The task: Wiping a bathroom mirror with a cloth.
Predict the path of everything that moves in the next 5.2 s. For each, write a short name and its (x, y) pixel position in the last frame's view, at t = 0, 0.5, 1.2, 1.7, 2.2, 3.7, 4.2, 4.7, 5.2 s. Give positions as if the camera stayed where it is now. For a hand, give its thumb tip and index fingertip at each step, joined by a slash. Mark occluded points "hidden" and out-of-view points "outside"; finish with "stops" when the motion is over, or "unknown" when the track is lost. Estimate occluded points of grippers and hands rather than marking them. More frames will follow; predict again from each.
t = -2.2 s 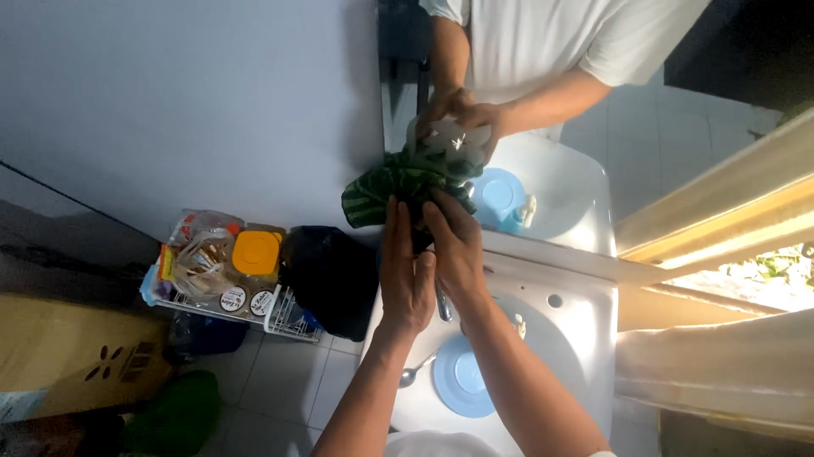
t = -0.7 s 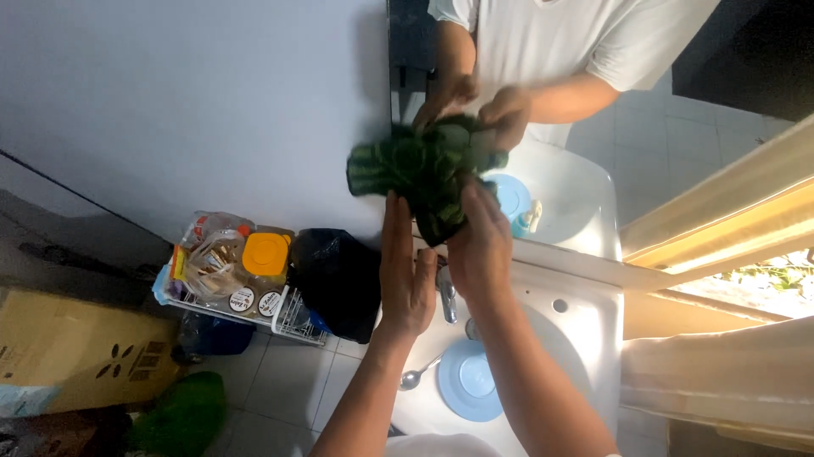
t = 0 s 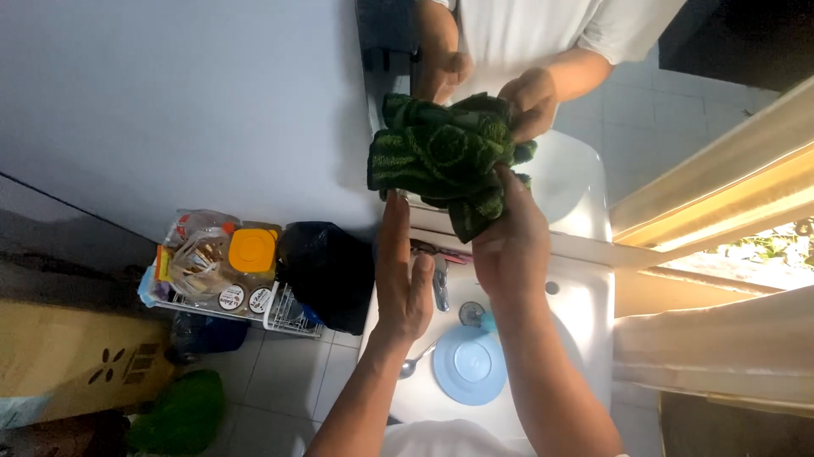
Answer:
green striped cloth: (439, 174) (429, 210) (444, 213) (451, 216) (458, 203) (452, 204) (477, 193) (474, 213) (471, 225)
left hand: (426, 261)/(402, 194) (438, 259)/(412, 205) (439, 265)/(413, 210) (446, 253)/(426, 208) (471, 252)/(456, 209) (424, 248)/(423, 214) (449, 256)/(440, 214) (451, 259)/(453, 219) (464, 253)/(461, 217)
right hand: (514, 177)/(487, 155) (483, 210)/(463, 195) (494, 208)/(472, 192) (500, 218)/(483, 206) (483, 215)/(482, 195) (467, 223)/(464, 197) (506, 212)/(500, 177) (501, 225)/(494, 200) (487, 236)/(481, 218)

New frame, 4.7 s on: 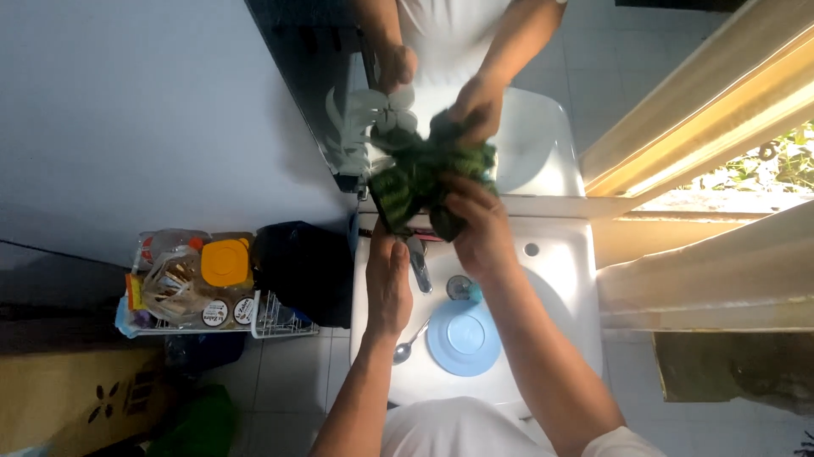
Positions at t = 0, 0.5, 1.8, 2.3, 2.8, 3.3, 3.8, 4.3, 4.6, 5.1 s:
green striped cloth: (425, 193) (427, 206) (444, 189) (440, 181) (440, 212) (453, 207) (478, 186) (471, 193) (464, 205) (482, 188)
left hand: (398, 247)/(402, 204) (411, 239)/(409, 200) (404, 245)/(399, 199) (406, 250)/(392, 204) (422, 249)/(422, 210) (434, 272)/(442, 224) (460, 243)/(437, 181) (468, 261)/(449, 220) (458, 259)/(435, 215) (464, 260)/(442, 216)
right hand: (453, 201)/(444, 177) (445, 213)/(437, 196) (479, 184)/(467, 166) (472, 188)/(460, 165) (459, 214)/(449, 201) (476, 204)/(461, 193) (509, 187)/(493, 168) (505, 194)/(490, 182) (488, 210)/(477, 198) (524, 190)/(512, 172)

